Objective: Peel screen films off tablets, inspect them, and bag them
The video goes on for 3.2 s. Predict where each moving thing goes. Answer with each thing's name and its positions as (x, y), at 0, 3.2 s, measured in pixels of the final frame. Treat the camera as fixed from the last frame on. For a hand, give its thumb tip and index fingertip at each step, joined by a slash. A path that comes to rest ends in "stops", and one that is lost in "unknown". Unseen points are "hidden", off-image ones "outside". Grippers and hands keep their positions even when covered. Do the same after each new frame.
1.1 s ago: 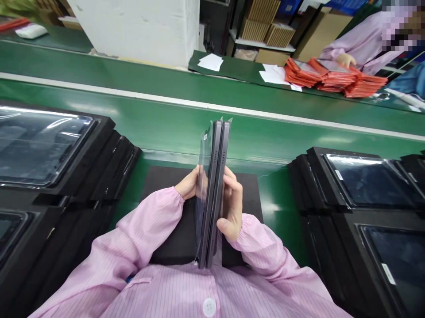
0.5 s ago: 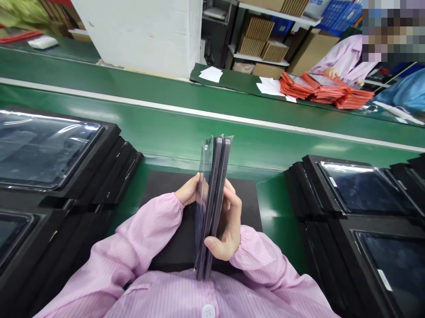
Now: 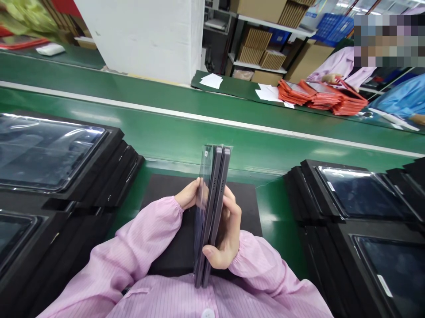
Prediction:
pair of dark tablets in clear film: (211, 213) (221, 210)
left hand: (205, 176)/(204, 194) (214, 139)/(219, 159)

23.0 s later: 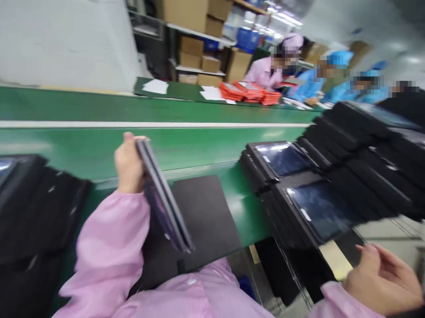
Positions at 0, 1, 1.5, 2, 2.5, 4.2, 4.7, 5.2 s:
pair of dark tablets in clear film: (164, 198) (158, 194) (157, 193) (157, 192) (159, 196) (156, 185) stops
left hand: (119, 127)/(144, 144) (117, 131)/(148, 142) (115, 131)/(146, 146) (114, 133)/(142, 149) (111, 132)/(153, 135) (104, 134)/(142, 140) (110, 134)/(144, 140) (128, 134)/(146, 146)
right hand: (364, 241)/(364, 236) (171, 211)/(167, 216) (181, 231)/(178, 239) (184, 212)/(179, 220) (145, 127)/(145, 127) (152, 155)/(151, 155) (153, 200)/(155, 171) (161, 201)/(161, 174)

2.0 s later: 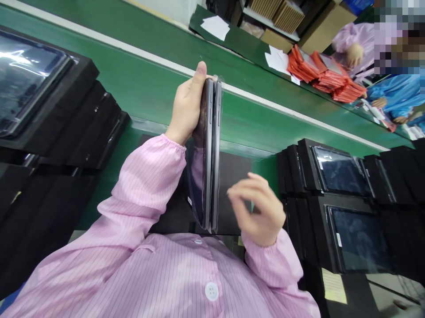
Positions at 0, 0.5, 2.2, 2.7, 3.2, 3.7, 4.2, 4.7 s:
pair of dark tablets in clear film: (208, 156) (206, 161) (197, 147) (198, 145) (200, 145) (204, 147) (209, 147) (208, 147)
left hand: (203, 56)/(208, 99) (201, 52)/(229, 84) (172, 62)/(201, 89) (179, 64)/(203, 90) (192, 74)/(201, 99) (200, 68)/(208, 97) (204, 69)/(202, 102) (203, 67)/(197, 102)
right hand: (232, 191)/(228, 198) (229, 67)/(222, 70) (218, 111)/(214, 111) (204, 164)/(211, 132) (211, 168)/(216, 139) (215, 177)/(220, 141) (225, 197)/(224, 199) (225, 197)/(219, 205)

